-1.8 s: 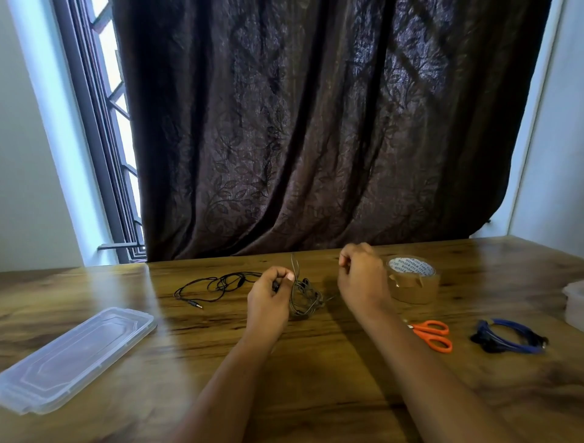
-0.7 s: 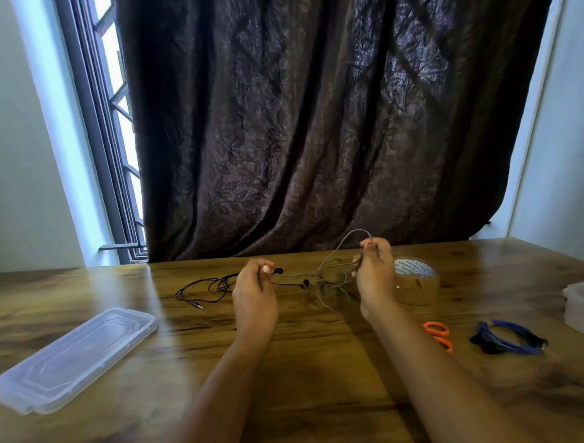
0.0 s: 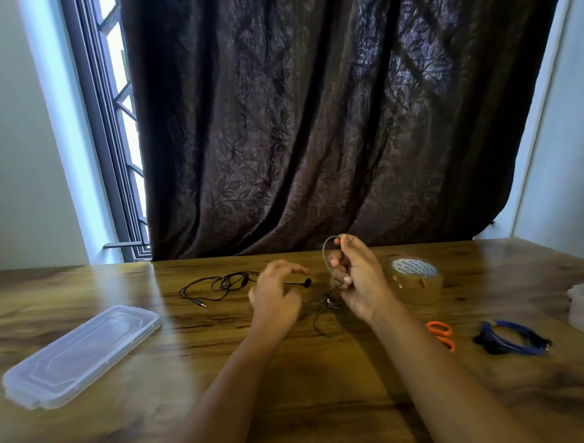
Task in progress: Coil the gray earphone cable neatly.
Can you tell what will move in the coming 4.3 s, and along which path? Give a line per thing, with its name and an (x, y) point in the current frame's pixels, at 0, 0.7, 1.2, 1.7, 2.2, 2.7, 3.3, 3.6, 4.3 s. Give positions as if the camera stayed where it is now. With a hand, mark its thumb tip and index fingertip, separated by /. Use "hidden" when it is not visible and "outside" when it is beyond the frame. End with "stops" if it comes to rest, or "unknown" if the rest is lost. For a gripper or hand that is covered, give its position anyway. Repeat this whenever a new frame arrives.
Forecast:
gray earphones: (328, 292) (303, 275) (301, 288) (293, 288) (289, 295) (298, 270) (303, 270) (303, 278) (297, 283)
left hand: (293, 290)/(313, 273) (269, 267)/(283, 266) (300, 264)/(309, 256) (293, 273)/(300, 265) (285, 281)/(295, 262) (278, 266)/(280, 266) (310, 248)/(308, 242) (305, 266)/(309, 261) (261, 269)/(275, 263)
right hand: (343, 236)/(334, 242) (332, 250)/(313, 237) (322, 311)/(327, 250) (314, 248)/(317, 266) (300, 282)/(296, 276) (324, 248)/(314, 248) (310, 258)/(306, 252) (309, 261)/(303, 262) (306, 275)/(300, 284)

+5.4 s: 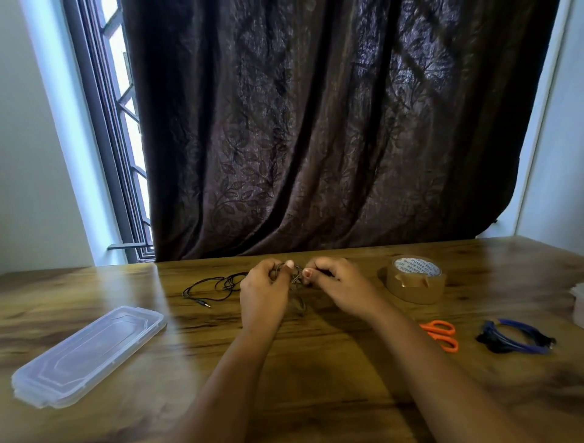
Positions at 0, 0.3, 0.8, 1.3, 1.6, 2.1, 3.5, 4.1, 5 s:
gray earphones: (296, 281) (293, 292) (314, 272) (298, 272) (300, 277) (294, 293) (305, 281) (303, 282) (285, 274)
left hand: (289, 258)/(292, 274) (278, 258)/(285, 275) (288, 257)/(293, 256) (293, 272)/(289, 249) (299, 281)/(298, 256) (293, 275)/(301, 272) (279, 264)/(297, 271) (300, 271)/(295, 239) (289, 270)/(278, 257)
right hand: (302, 269)/(302, 282) (305, 285)/(307, 301) (335, 257)/(327, 267) (311, 252)/(301, 256) (306, 275)/(303, 272) (284, 285)/(294, 278) (314, 290)/(297, 264) (316, 292)/(318, 276) (328, 247)/(328, 260)

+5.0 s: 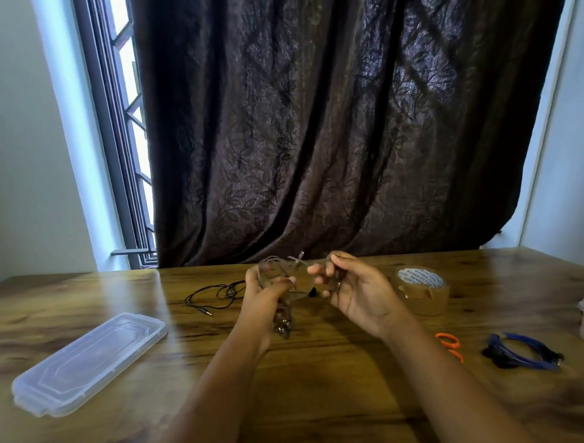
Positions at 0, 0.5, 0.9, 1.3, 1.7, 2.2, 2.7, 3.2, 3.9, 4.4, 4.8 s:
gray earphones: (287, 283) (293, 276) (290, 283) (306, 279) (304, 278) (329, 312) (329, 295) (301, 280) (307, 303) (319, 299) (315, 305)
left hand: (291, 279)/(281, 266) (276, 273)/(268, 246) (265, 271)/(245, 245) (265, 274)/(276, 252) (275, 291)/(283, 244) (258, 296)/(253, 241) (307, 301)/(320, 279) (294, 284)/(264, 235) (320, 300)/(302, 243) (308, 282)/(315, 263) (285, 275)/(297, 264)
right hand: (331, 257)/(330, 271) (330, 272)/(317, 278) (353, 282)/(333, 278) (358, 265)/(345, 259) (364, 281)/(368, 282) (351, 263)/(333, 300) (359, 235)/(316, 251) (335, 302)/(341, 302) (300, 283)/(299, 262) (331, 269)/(319, 265) (339, 268)/(328, 263)

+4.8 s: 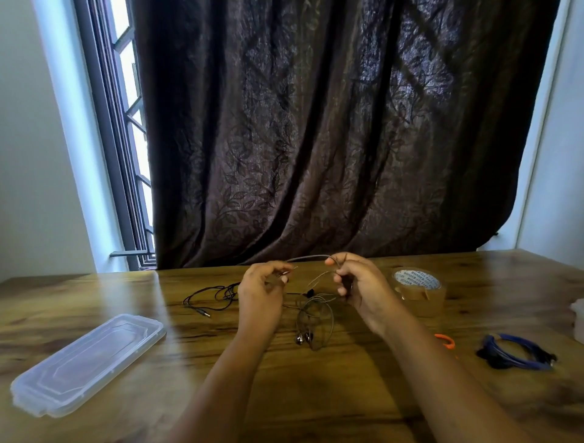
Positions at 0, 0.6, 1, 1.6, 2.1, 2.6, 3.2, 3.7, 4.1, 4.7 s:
gray earphones: (312, 306) (315, 291) (313, 301) (312, 290) (296, 314) (280, 314) (293, 306) (319, 299) (316, 297) (274, 304)
left hand: (282, 277)/(294, 266) (261, 277)/(232, 232) (241, 254)/(248, 255) (286, 282)/(260, 304) (223, 241)/(278, 250) (224, 245)/(290, 247) (244, 234)/(288, 245) (316, 293)/(319, 287) (293, 279)/(298, 279) (227, 250)/(253, 252)
right hand: (336, 269)/(324, 265) (351, 287)/(334, 283) (350, 273)/(341, 267) (357, 237)/(342, 235) (328, 289)/(317, 292) (290, 307)/(278, 303) (287, 284)/(284, 293) (314, 258)/(302, 266) (351, 232)/(331, 257) (305, 323)/(318, 291)

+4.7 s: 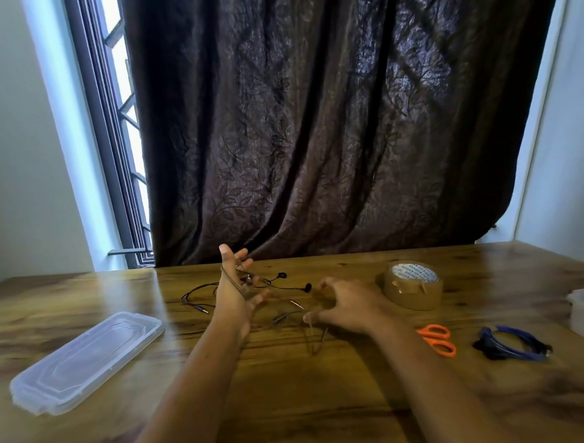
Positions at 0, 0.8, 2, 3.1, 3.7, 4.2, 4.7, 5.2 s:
gray earphones: (272, 300) (287, 319) (298, 313) (290, 317) (292, 316) (294, 316) (301, 310) (298, 313)
left hand: (224, 246)/(250, 249) (295, 286)/(288, 244) (252, 247)/(285, 257) (280, 257)/(295, 262) (277, 253)/(297, 264) (276, 252)/(296, 264) (248, 249)/(267, 261) (299, 276)/(302, 284)
right hand: (303, 318)/(316, 286) (294, 265)/(283, 269) (338, 268)/(325, 270) (301, 268)/(295, 261) (304, 274)/(297, 263) (297, 279)/(308, 276) (318, 249)/(322, 264) (331, 240)/(313, 252)

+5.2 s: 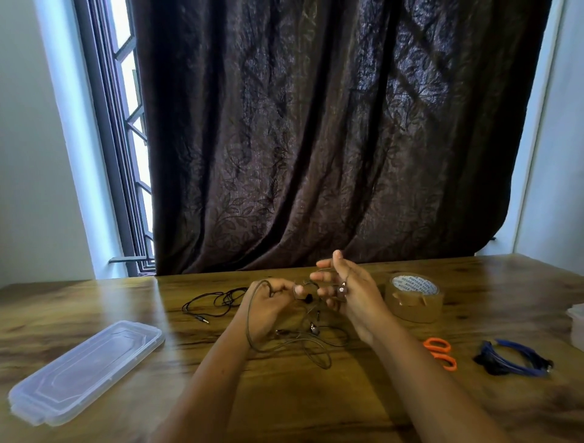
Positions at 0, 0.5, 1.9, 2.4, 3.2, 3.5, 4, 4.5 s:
gray earphones: (299, 324) (291, 322) (295, 325) (316, 326) (320, 345) (326, 345) (315, 336) (306, 340)
left hand: (300, 287)/(304, 295) (298, 288)/(297, 289) (219, 283)/(218, 281) (281, 297)/(292, 299) (299, 311)/(311, 299) (318, 282)/(329, 288) (323, 280)/(328, 301) (300, 284)/(315, 279)
right hand: (332, 252)/(315, 264) (306, 278)/(300, 271) (367, 257)/(357, 259) (321, 273)/(317, 260) (335, 250)/(304, 261) (316, 262)/(312, 269) (350, 258)/(344, 268) (319, 311)/(309, 254)

